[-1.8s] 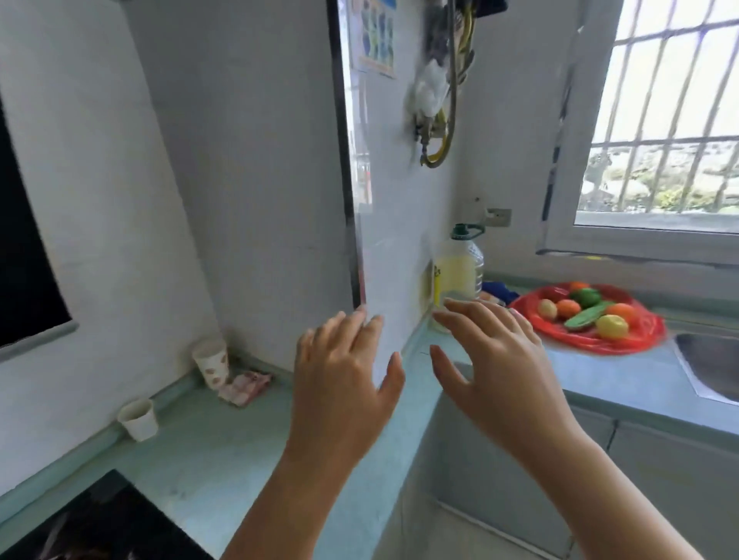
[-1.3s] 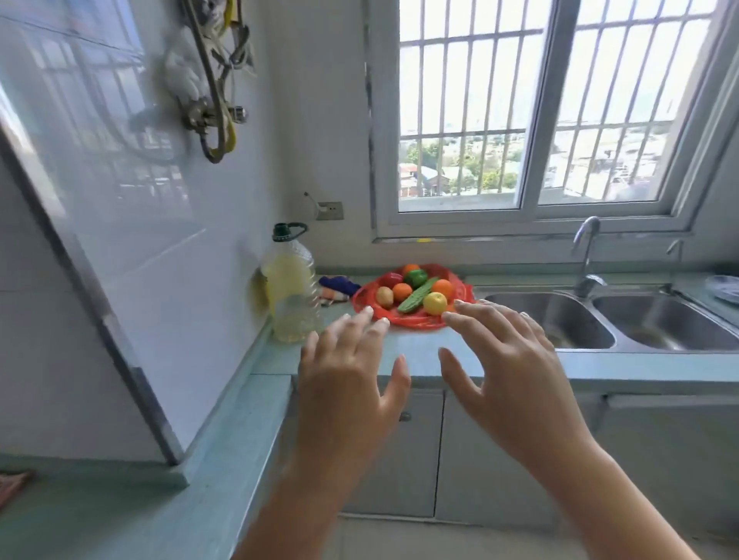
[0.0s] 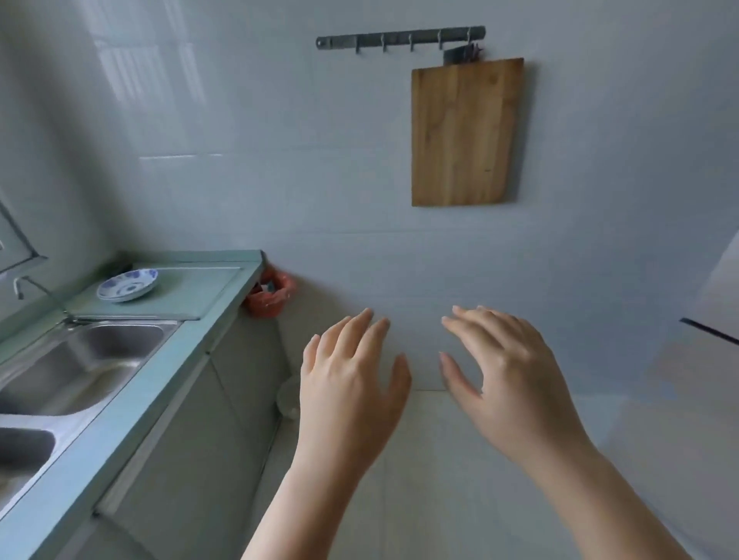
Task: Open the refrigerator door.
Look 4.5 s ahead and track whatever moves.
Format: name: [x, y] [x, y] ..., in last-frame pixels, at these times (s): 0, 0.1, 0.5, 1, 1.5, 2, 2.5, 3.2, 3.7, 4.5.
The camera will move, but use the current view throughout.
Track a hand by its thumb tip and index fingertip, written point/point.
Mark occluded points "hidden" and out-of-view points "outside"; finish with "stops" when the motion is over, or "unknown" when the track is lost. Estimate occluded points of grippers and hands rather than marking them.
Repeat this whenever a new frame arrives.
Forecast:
left hand: [397, 355]/[381, 326] [452, 317]/[437, 295] [573, 250]/[559, 240] [610, 209]/[609, 206] [665, 200]/[675, 189] outside outside outside outside outside
right hand: [448, 346]/[451, 321] [494, 311]/[496, 293] [610, 246]/[611, 240] [632, 209]/[641, 209] [697, 196]/[709, 197] outside outside outside outside outside

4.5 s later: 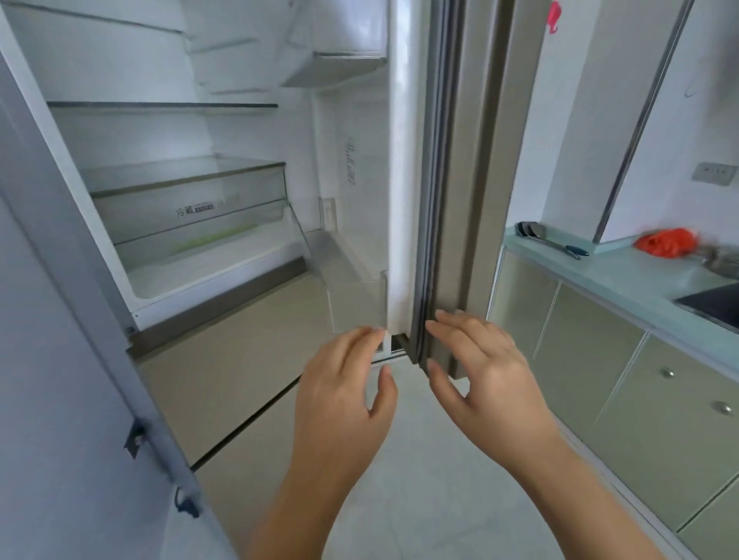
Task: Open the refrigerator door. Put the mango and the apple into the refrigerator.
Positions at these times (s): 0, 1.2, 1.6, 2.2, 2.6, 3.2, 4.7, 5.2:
upper refrigerator door: [421, 185] [460, 143] [471, 123] [454, 123] [441, 135] [441, 135] hidden hidden
left hand: [381, 364]/[382, 329] [403, 274]/[401, 257] [465, 228]/[461, 215] [482, 213]/[478, 206] [488, 228]/[490, 219] [584, 319]/[601, 309] unknown
right hand: [433, 356]/[429, 326] [453, 282]/[473, 247] [499, 243]/[512, 226] [511, 230]/[518, 206] [521, 240]/[530, 221] [620, 341]/[648, 341] unknown

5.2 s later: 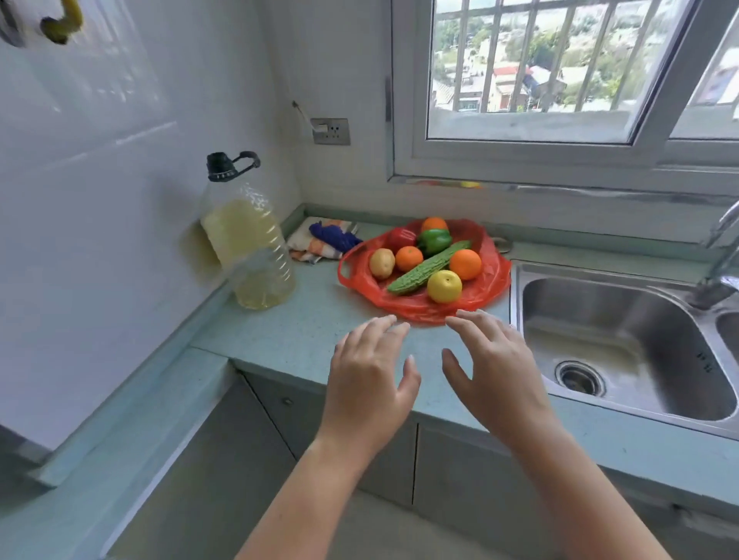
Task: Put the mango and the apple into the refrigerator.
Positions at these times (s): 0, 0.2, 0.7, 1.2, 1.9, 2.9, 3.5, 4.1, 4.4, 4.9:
yellow-orange mango: [382, 263] [382, 263] [382, 263] [383, 260] [385, 270] [495, 262] outside hidden hidden hidden
yellow apple: [445, 286] [445, 286] [445, 286] [440, 284] [443, 295] [557, 279] hidden hidden hidden hidden
left hand: [409, 355]/[404, 327] [418, 292]/[413, 274] [389, 258]/[389, 252] [385, 262]/[386, 249] [392, 267]/[384, 246] [501, 262]/[502, 228] outside unknown
right hand: [447, 352]/[451, 323] [449, 307]/[453, 285] [434, 279]/[441, 266] [432, 273]/[440, 262] [427, 280]/[449, 271] [531, 261]/[578, 252] unknown

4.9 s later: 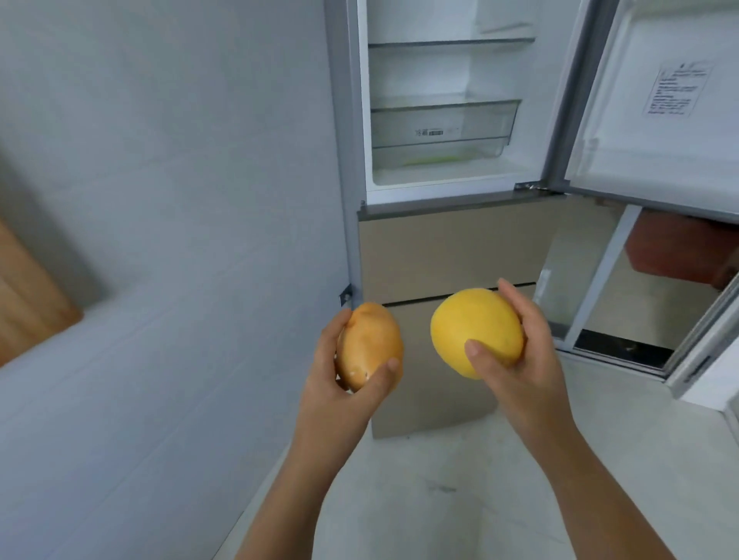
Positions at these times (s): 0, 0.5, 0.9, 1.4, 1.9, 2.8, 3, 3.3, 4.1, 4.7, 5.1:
yellow-orange mango: [369, 345] [453, 193] [442, 134] [434, 92] [422, 81] [425, 90] stops
yellow apple: [477, 333] [537, 179] [504, 128] [479, 71] [472, 19] [452, 24] [452, 24] [453, 24] stops
left hand: [395, 364]/[358, 308] [476, 196]/[450, 163] [457, 135]/[441, 107] [447, 97]/[435, 69] [434, 88]/[423, 63] [428, 93]/[428, 74] [426, 91]/[426, 73] [426, 90]/[427, 73] [426, 89]/[426, 70] [429, 83]/[423, 65] [444, 97]/[440, 93]
right hand: [472, 350]/[498, 281] [531, 187]/[555, 148] [499, 131]/[516, 103] [473, 78]/[491, 50] [461, 31]/outside [448, 31]/[455, 1] [449, 37]/[454, 3] [449, 28]/[456, 4] [450, 31]/[464, 4] [465, 29]/[469, 16] [474, 77]/[476, 73]

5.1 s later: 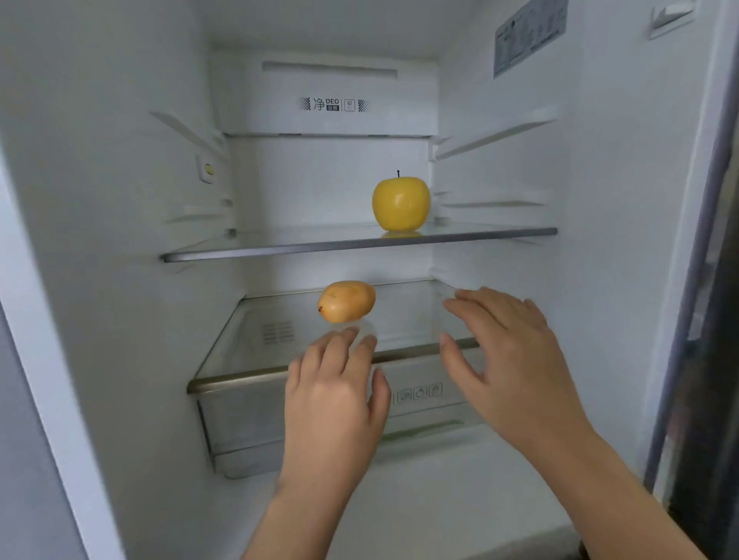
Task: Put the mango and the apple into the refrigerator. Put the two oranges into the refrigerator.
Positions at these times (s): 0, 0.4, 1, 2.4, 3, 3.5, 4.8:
left hand: [376, 369]/[370, 346] [486, 525]/[477, 476] unknown
right hand: [449, 330]/[450, 309] [564, 546]/[560, 494] unknown

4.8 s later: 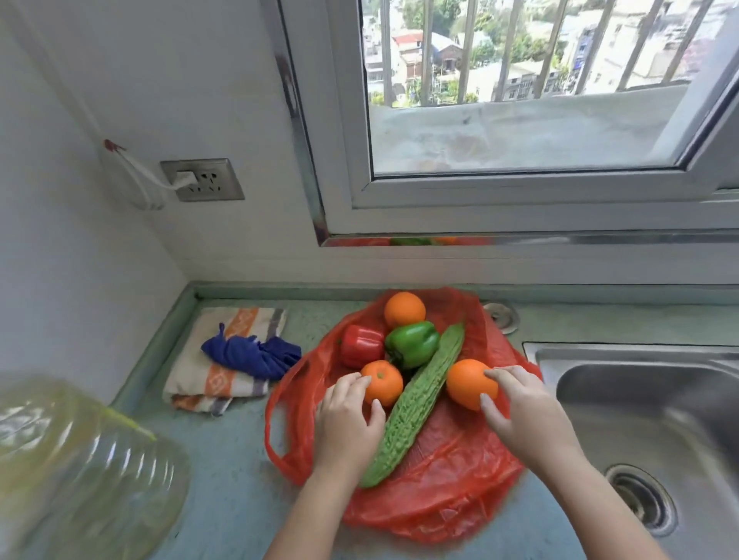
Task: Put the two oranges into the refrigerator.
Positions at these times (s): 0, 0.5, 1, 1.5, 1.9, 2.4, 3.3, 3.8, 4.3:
smaller orange: [382, 382] [384, 379] [384, 381] [370, 382] [404, 411] outside hidden hidden hidden
larger orange: [471, 383] [468, 382] [464, 395] [470, 393] [537, 442] outside hidden hidden hidden
left hand: [376, 401]/[370, 378] [396, 383]/[380, 359] [400, 389]/[377, 353] [387, 390]/[362, 353] [431, 432]/[401, 363] outside unknown
right hand: [483, 398]/[487, 378] [465, 372]/[470, 356] [447, 396]/[467, 363] [446, 404]/[474, 360] [490, 456]/[547, 393] outside unknown

